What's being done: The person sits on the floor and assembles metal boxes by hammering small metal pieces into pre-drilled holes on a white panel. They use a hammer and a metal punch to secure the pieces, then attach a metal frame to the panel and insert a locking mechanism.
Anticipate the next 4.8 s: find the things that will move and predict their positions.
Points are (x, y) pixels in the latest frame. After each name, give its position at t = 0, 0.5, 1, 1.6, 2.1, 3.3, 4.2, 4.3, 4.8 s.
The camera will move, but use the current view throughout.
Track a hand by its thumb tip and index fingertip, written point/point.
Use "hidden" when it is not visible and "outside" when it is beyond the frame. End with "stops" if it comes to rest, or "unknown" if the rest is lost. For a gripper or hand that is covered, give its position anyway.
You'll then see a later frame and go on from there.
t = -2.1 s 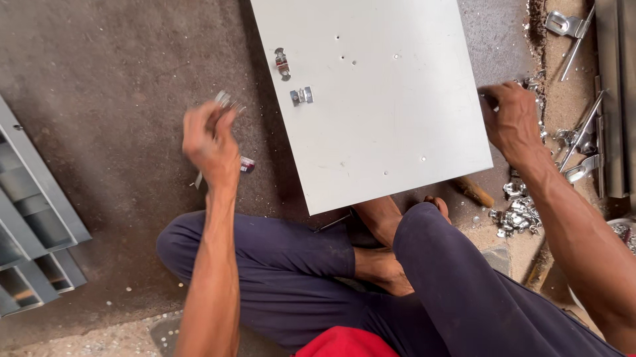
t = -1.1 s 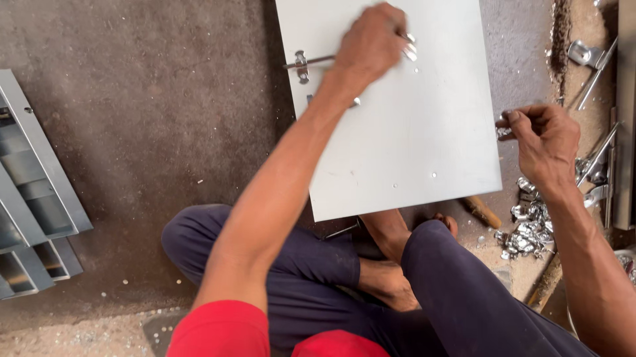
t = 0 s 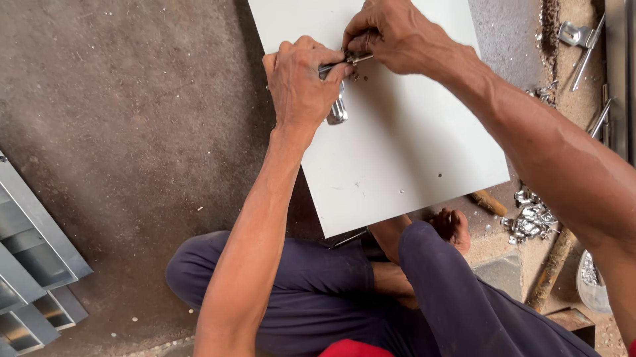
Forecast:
white metal door panel: (378, 104) (378, 104) (378, 104) (378, 104) (378, 104) (395, 79) outside (379, 34) (338, 77)
steel sliding bolt latch: (335, 77) (338, 76) (337, 74) (337, 74) (334, 72) hidden hidden hidden (394, 156)
left hand: (349, 67)/(343, 60) (353, 65)/(350, 51) (352, 61)/(351, 52) (352, 56)/(350, 54) (335, 66)/(332, 53) (625, 123)/(470, 42) (403, 167)/(427, 60) (366, 181)/(387, 112) (320, 160)/(327, 135)
right hand: (355, 44)/(350, 40) (372, 15)/(366, 12) (379, 57)/(372, 55) (369, 62)/(382, 36) (360, 63)/(364, 40) (463, 77)/(442, 54) (444, 13)/(412, 4) (426, 53)/(393, 47) (402, 103)/(372, 110)

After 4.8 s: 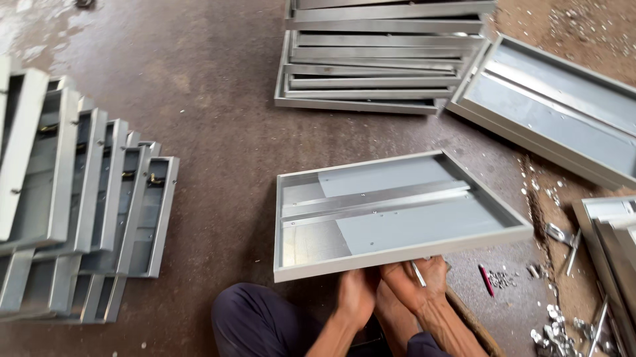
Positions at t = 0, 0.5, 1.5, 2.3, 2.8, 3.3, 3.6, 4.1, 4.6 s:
white metal door panel: (388, 213) (384, 205) (368, 190) (363, 205) (363, 206) (362, 205) (401, 206) (406, 205) (399, 204)
steel sliding bolt latch: (417, 273) (410, 263) (384, 269) (386, 287) (385, 286) (385, 290) (423, 296) (427, 287) (424, 269)
wooden-handled hammer: (472, 322) (472, 322) (455, 296) (429, 254) (442, 243) (456, 232) (487, 216) (496, 217) (479, 221)
left hand: (361, 263)/(369, 250) (355, 231)/(370, 228) (339, 227)/(355, 217) (353, 240)/(366, 235) (353, 238)/(368, 234) (355, 237)/(370, 234) (378, 250)/(392, 245) (384, 240)/(398, 235) (401, 269)/(419, 227)
right hand: (428, 237)/(407, 235) (428, 233)/(401, 233) (438, 283)/(452, 261) (453, 298)/(449, 309) (447, 300)/(450, 310) (457, 284)/(459, 292) (472, 273)/(494, 267) (479, 267)/(499, 263) (474, 265)/(482, 269)

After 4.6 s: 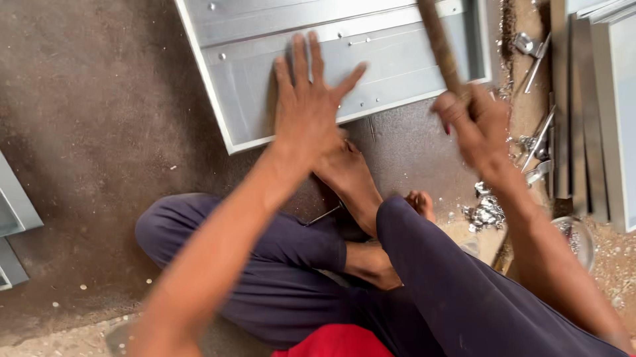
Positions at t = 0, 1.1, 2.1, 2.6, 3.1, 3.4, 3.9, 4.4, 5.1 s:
white metal door panel: (333, 45) (341, 32) outside outside hidden hidden hidden hidden hidden
wooden-handled hammer: (440, 50) (392, 96) (427, 154) stops
white metal door panel: (618, 109) (618, 109) (618, 109) outside (617, 68) outside (328, 61) (323, 39) (323, 39)
flat dark steel block: hidden hidden outside outside (345, 1) (372, 123) hidden hidden hidden
left hand: (345, 134)/(363, 75) (309, 123)/(354, 69) unknown
right hand: (428, 110)/(435, 111) (351, 153)/(359, 157) (531, 89)/(532, 89) (340, 157)/(335, 139) (321, 144)/(330, 134) (505, 58)/(497, 62) (437, 133)/(435, 129) (502, 170)/(519, 151) (452, 206)/(461, 192)

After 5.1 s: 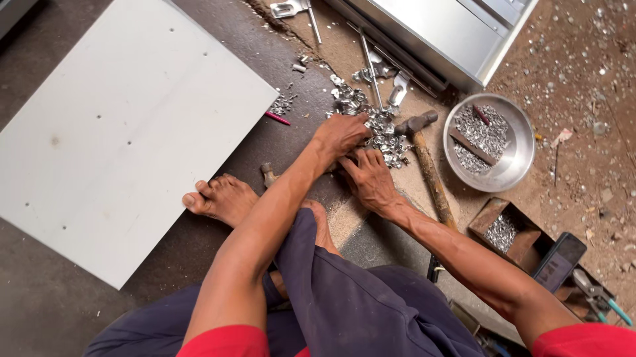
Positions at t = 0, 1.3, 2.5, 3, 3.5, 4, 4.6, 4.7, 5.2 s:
wooden-handled hammer: (270, 175) (345, 187) (215, 244) stops
steel sliding bolt latch: (300, 9) (300, 9) (300, 9) (287, 12) (197, 145) (186, 129) (205, 153) (213, 174) (204, 207)
small steel bracket: hidden (310, 141) (303, 160) (159, 164) (159, 164) (157, 168) (221, 163) (231, 172) (243, 211)
small steel bracket: hidden hidden hidden hidden (123, 179) (123, 179) (132, 174) (139, 175) (127, 173)
left hand: (359, 134)/(365, 133) (306, 143)/(304, 131) (296, 133)/(309, 137) (169, 167)/(132, 145) (201, 156)/(211, 138) (131, 184)/(129, 168) (148, 171)/(139, 157) (150, 167)/(144, 155) (169, 194)/(172, 185)
right hand: (346, 172)/(342, 156) (374, 210)/(376, 197) (322, 132)/(324, 125) (301, 37)/(300, 33) (224, 161)/(240, 169) (198, 156)/(200, 157) (225, 147)/(225, 161) (226, 160)/(236, 175) (228, 187)/(233, 197)

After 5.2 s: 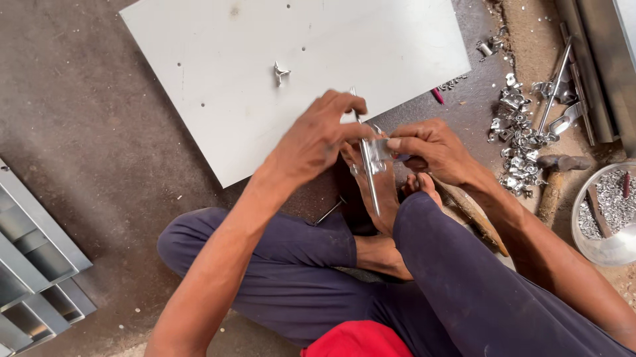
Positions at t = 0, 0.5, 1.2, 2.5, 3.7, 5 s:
steel sliding bolt latch: (370, 153) (343, 71) (323, 104) stops
pink pen: (437, 96) (437, 96) (437, 96) (437, 96) (437, 96) (347, 113)
small steel bracket: (368, 169) (355, 50) (320, 87) (321, 88) (307, 54) (311, 53)
small steel bracket: (327, 85) (321, 76) (328, 120) stops
small steel latch staple: (280, 73) (342, 114) (353, 99) stops
left hand: (352, 125)/(364, 119) (333, 117)/(335, 111) (319, 129)/(315, 118) (323, 91)/(303, 79) (327, 119)/(300, 45) (331, 111)/(304, 56)
right hand: (395, 143)/(390, 155) (364, 99)/(347, 91) (361, 111)/(342, 92) (365, 109)/(342, 92) (444, 111)/(453, 100) (346, 117)/(341, 108)

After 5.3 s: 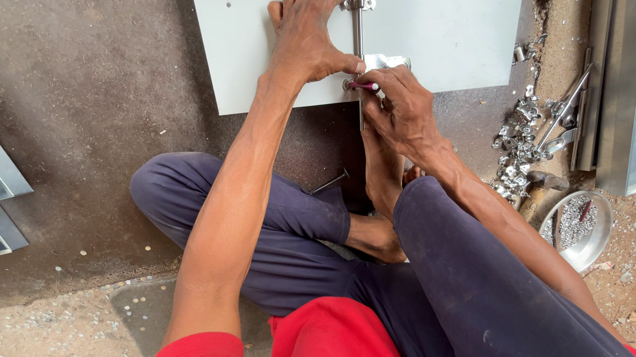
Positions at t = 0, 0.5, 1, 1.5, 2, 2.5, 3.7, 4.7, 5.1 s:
white metal door panel: (358, 25) (358, 25) (358, 25) (358, 25) (358, 25) (358, 25) (358, 25) (318, 52) (372, 55)
steel sliding bolt latch: (365, 65) (365, 65) (362, 65) (360, 64) (361, 67) (355, 61) (359, 58) (308, 139) hidden
pink pen: (364, 86) outside outside outside (423, 67) (415, 81) (440, 117) (466, 96) hidden
small steel bracket: (358, 4) (357, 2) (355, 3) (348, 2) (351, 3) (354, 3) (362, 6) (348, 133) hidden
small steel bracket: (352, 85) (357, 83) (356, 83) (355, 83) (353, 84) hidden hidden (299, 152) hidden
left hand: (360, 74)/(351, 5) (359, 75)/outside (355, 76)/outside (355, 76)/outside (357, 66)/outside (380, 82)/(377, 52) (360, 56)/outside (283, 61)/(295, 63) (293, 98)/(297, 86)
right hand: (367, 93)/(363, 79) (406, 1)/outside outside (368, 6)/outside (424, 60)/(408, 66) (414, 77)/(414, 67) (437, 132)/(446, 108) (523, 46)/(518, 59) (475, 80)/(472, 88)

